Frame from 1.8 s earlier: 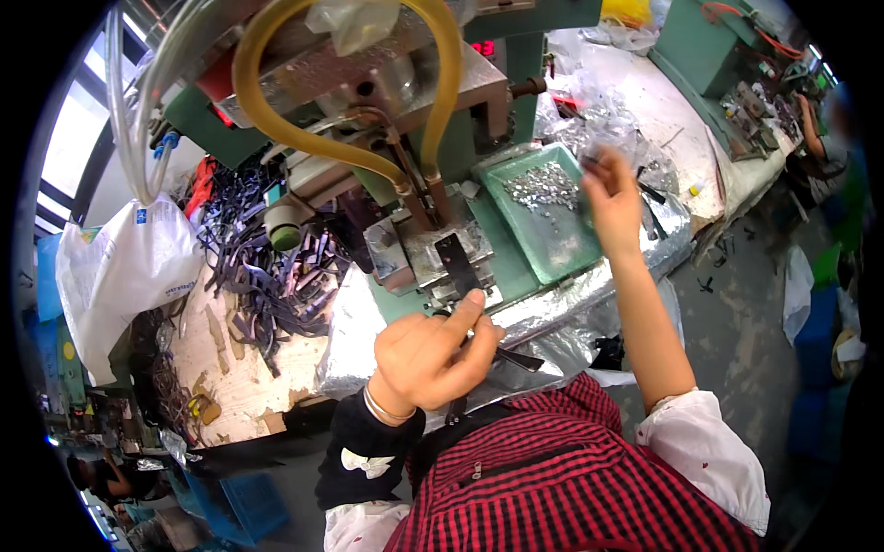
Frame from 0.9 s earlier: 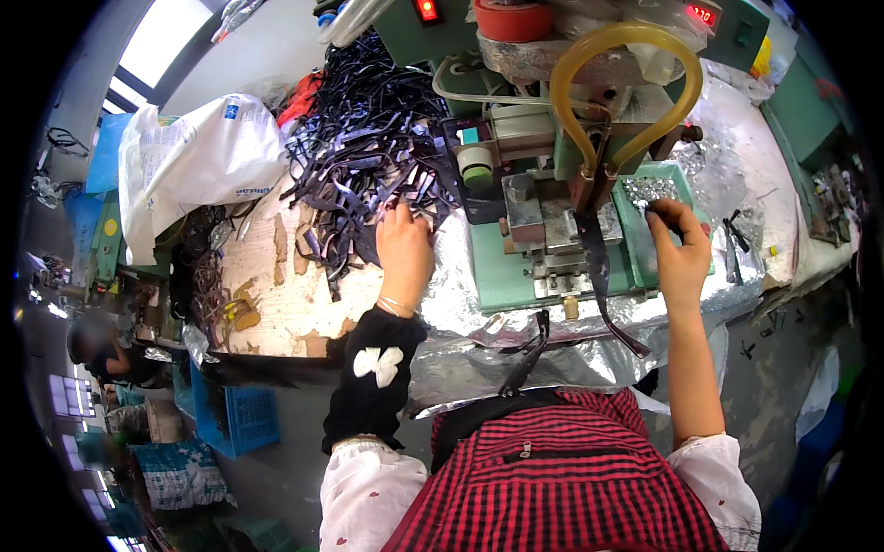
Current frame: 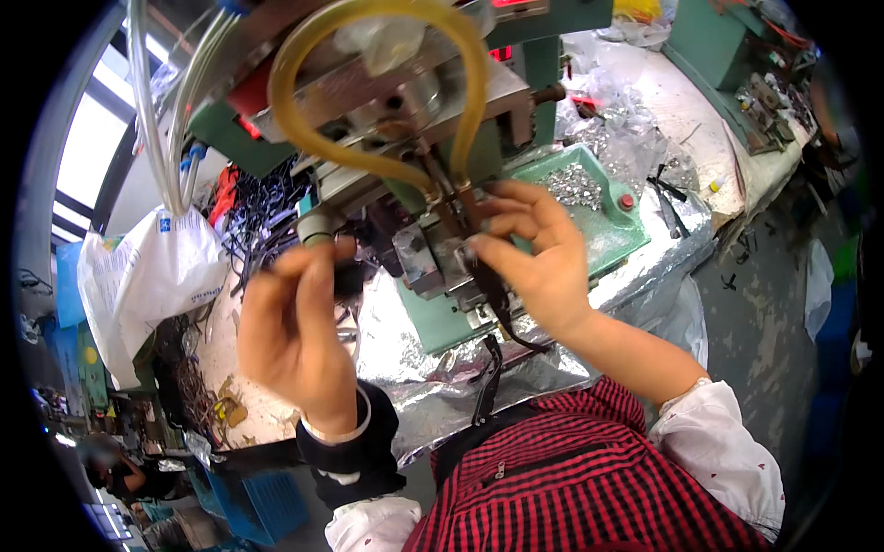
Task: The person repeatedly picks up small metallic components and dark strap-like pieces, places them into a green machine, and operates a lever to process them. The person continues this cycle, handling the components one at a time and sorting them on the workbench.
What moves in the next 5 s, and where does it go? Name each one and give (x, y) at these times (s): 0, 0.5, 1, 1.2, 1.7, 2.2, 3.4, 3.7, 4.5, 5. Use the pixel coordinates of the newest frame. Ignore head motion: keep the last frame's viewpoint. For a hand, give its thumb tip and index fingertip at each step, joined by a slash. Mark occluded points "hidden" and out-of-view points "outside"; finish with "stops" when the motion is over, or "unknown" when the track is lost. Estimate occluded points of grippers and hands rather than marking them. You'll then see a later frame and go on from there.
dark strap-like piece: (343, 273) (492, 278) (487, 287) (494, 307) (494, 307) (494, 307) hidden hidden hidden hidden
dark strap-like piece: hidden hidden hidden hidden (315, 334) (352, 318) (484, 283) (496, 306) (496, 306) hidden
dark strap-like piece: hidden hidden hidden hidden hidden hidden hidden hidden (287, 346) (327, 292)
left hand: (298, 280)/(309, 263) (518, 327)/(517, 320) (509, 335)/(513, 323) (428, 403)/(429, 402) (320, 344)/(318, 334) (336, 313)/(332, 306) (504, 332)/(505, 317) (353, 357)/(348, 352) (295, 347)/(296, 353) (301, 289)/(303, 287)
right hand: (482, 239)/(497, 183) (573, 228)/(558, 210) (579, 233)/(586, 226) (596, 233)/(595, 229) (588, 228)/(586, 216) (486, 232)/(496, 190) (583, 233)/(588, 227) (592, 225)/(589, 217) (519, 217)/(515, 198) (471, 253)/(482, 192)

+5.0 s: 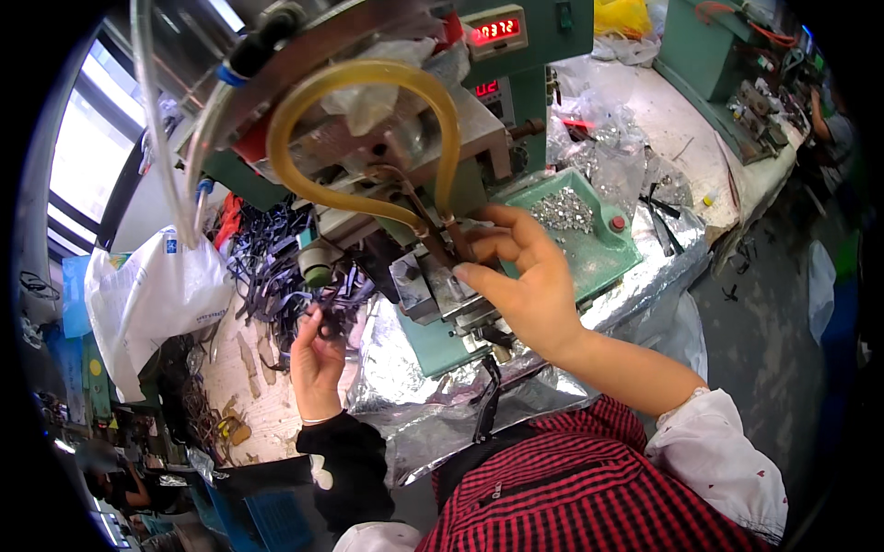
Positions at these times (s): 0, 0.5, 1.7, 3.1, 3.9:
dark strap-like piece: (331, 315) (482, 299) (523, 317) hidden hidden
left hand: (306, 312)/(308, 310) (508, 336)/(506, 326) (325, 363)/(326, 349) (303, 369)/(305, 345) (299, 355)/(298, 344)
right hand: (464, 279)/(475, 221) (561, 264)/(555, 242) (560, 229)/(556, 218) (547, 238)/(552, 199) (518, 236)/(516, 223)

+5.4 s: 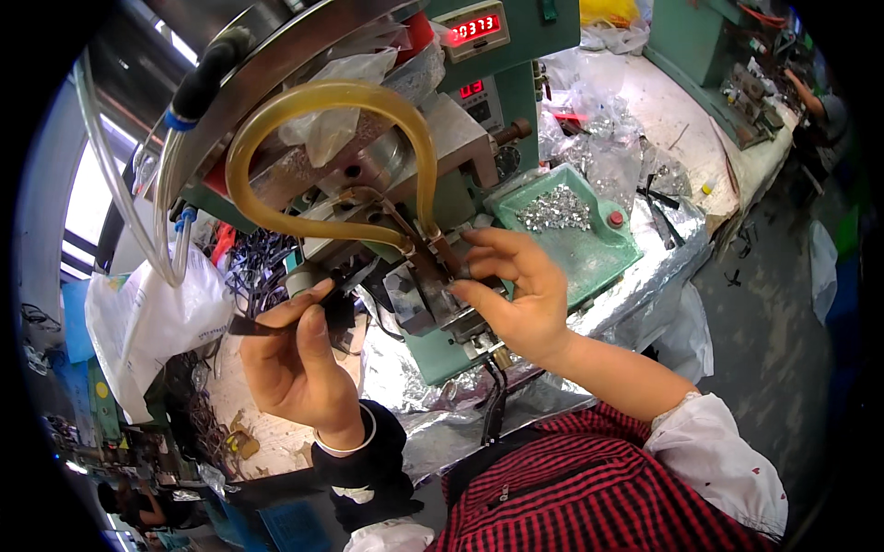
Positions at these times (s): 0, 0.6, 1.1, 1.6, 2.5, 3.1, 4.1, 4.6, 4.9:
dark strap-like piece: (304, 306) (298, 311) (395, 345) (468, 324) (493, 338) (493, 338) hidden hidden hidden
dark strap-like piece: hidden hidden hidden hidden (343, 314) (350, 343) (478, 317) (482, 321) (500, 328)
left hand: (306, 316)/(289, 306) (290, 317)/(286, 309) (395, 351)/(384, 351) (482, 354)/(485, 354) (341, 323)/(332, 315) (341, 350)/(343, 342) (509, 366)/(513, 356) (520, 369)/(514, 353) (341, 365)/(335, 361)
right hand: (456, 288)/(468, 230) (453, 287)/(467, 232) (476, 324)/(464, 243) (544, 235)/(545, 223) (545, 228)/(543, 218) (477, 260)/(484, 217) (564, 239)/(554, 228) (569, 251)/(572, 238) (582, 239)/(585, 238)

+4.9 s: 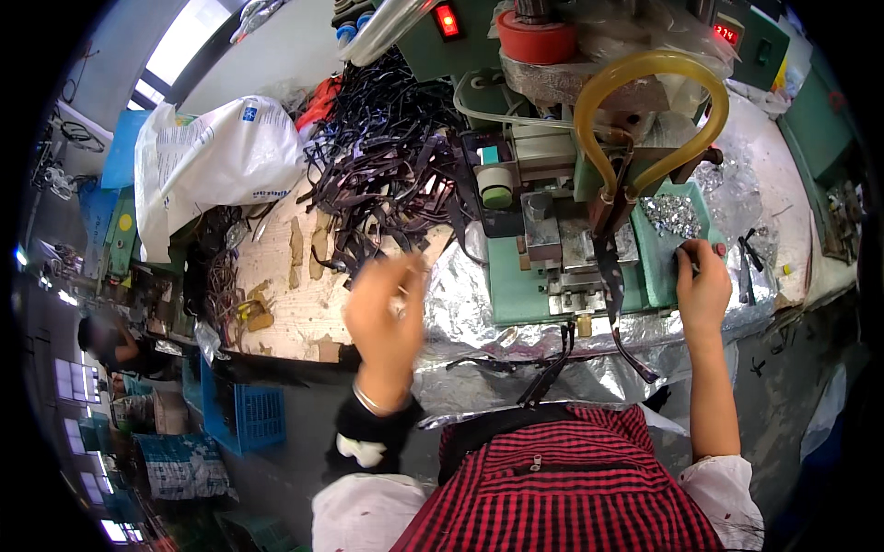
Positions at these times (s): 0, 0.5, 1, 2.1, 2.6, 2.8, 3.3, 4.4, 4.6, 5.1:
dark strap-like piece: hidden hidden (332, 238) (423, 263) (601, 265) (594, 266) (597, 278) (599, 294) (599, 294) hidden
dark strap-like piece: hidden hidden hidden hidden hidden hidden hidden (405, 274) (415, 253) (609, 267)
left hand: (419, 272)/(417, 266) (394, 258)/(405, 243) (334, 236)/(322, 238) (394, 249)/(401, 251) (599, 315)/(609, 310) (593, 310)/(607, 308) (577, 353)/(596, 333) (397, 251)/(409, 248) (375, 237)/(396, 234) (604, 316)/(617, 305)
right hand: (682, 251)/(685, 251) (674, 243)/(676, 232) (631, 230)/(636, 214) (651, 249)/(647, 223) (667, 237)/(650, 208) (699, 252)/(686, 224) (666, 253)/(671, 250) (623, 229)/(627, 211) (605, 228)/(623, 195) (666, 228)/(678, 175)

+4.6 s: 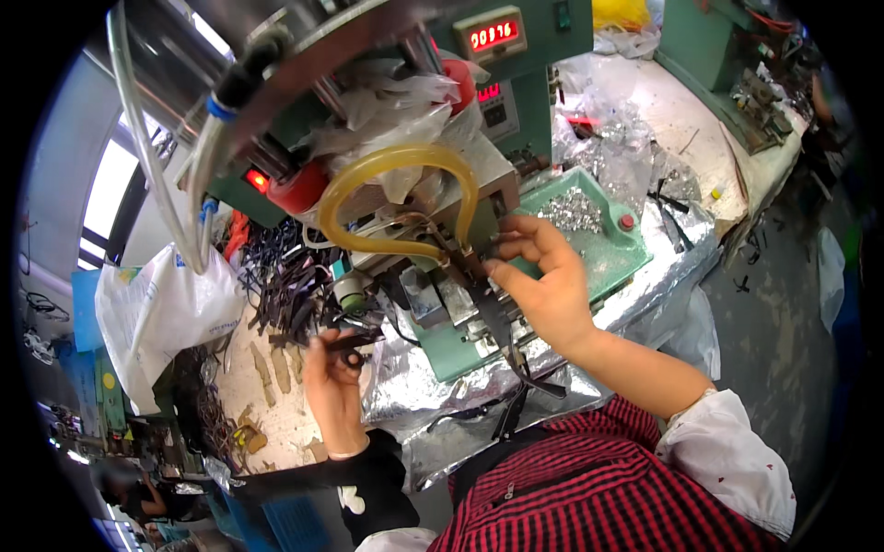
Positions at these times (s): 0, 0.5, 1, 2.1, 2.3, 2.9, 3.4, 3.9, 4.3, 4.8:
dark strap-like piece: (352, 342) (492, 306) (489, 312) (502, 336) (502, 336) hidden hidden hidden hidden hidden
dark strap-like piece: hidden hidden hidden (346, 354) (364, 358) (492, 305) (491, 308) (502, 328) stops
dark strap-like piece: hidden hidden hidden hidden hidden hidden hidden hidden (315, 351) (364, 357)
left hand: (315, 340)/(332, 330) (518, 344)/(517, 334) (521, 354)/(516, 337) (349, 342)/(346, 338) (370, 347)/(365, 341) (511, 348)/(512, 339) (516, 339)/(518, 333) (287, 329)/(279, 325) (324, 344)/(318, 341) (354, 353)/(358, 349)
right hand: (488, 268)/(498, 228) (551, 240)/(546, 184) (588, 256)/(590, 243) (526, 264)/(522, 253) (493, 265)/(496, 235) (553, 256)/(538, 226) (591, 260)/(592, 249) (589, 242)/(589, 232) (650, 267)/(649, 254) (493, 270)/(500, 234)

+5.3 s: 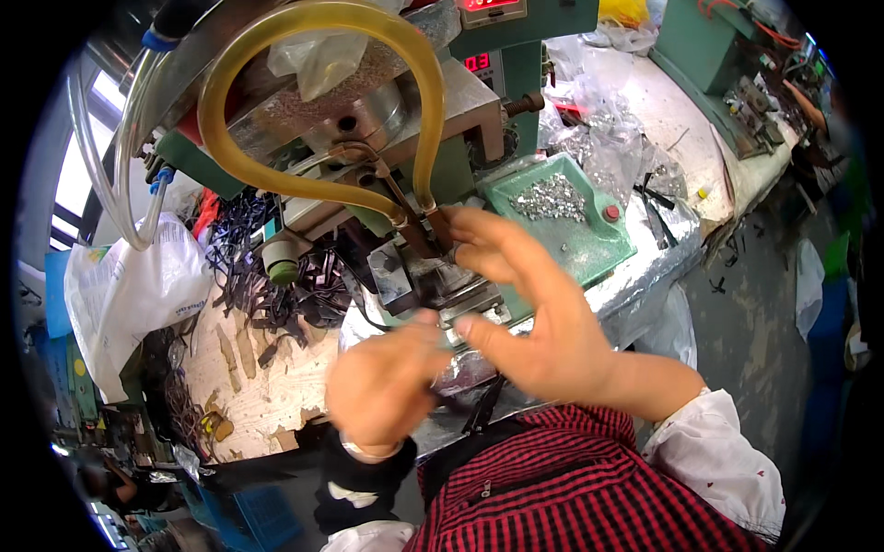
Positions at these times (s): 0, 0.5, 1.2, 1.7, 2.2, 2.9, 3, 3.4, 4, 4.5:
dark strap-like piece: (431, 328) (465, 295) (479, 317) (479, 317) (479, 317) hidden hidden hidden hidden hidden
dark strap-like piece: hidden hidden hidden (257, 339) (291, 310) (468, 287) (470, 289) (464, 286) (509, 311) (509, 311)
left hand: (432, 345)/(430, 332) (505, 346)/(497, 333) (269, 382)/(265, 375) (266, 352)/(261, 348) (300, 313)/(304, 310) (495, 339)/(494, 332) (494, 340)/(493, 333) (494, 333)/(490, 328) (324, 346)/(323, 334) (358, 335)/(359, 314)
right hand: (468, 312)/(465, 211) (613, 187)/(624, 155) (589, 236)/(587, 226) (638, 256)/(639, 247) (474, 251)/(479, 214) (540, 239)/(529, 217) (554, 251)/(544, 233) (580, 227)/(580, 210) (575, 228)/(571, 218) (611, 266)/(605, 254)

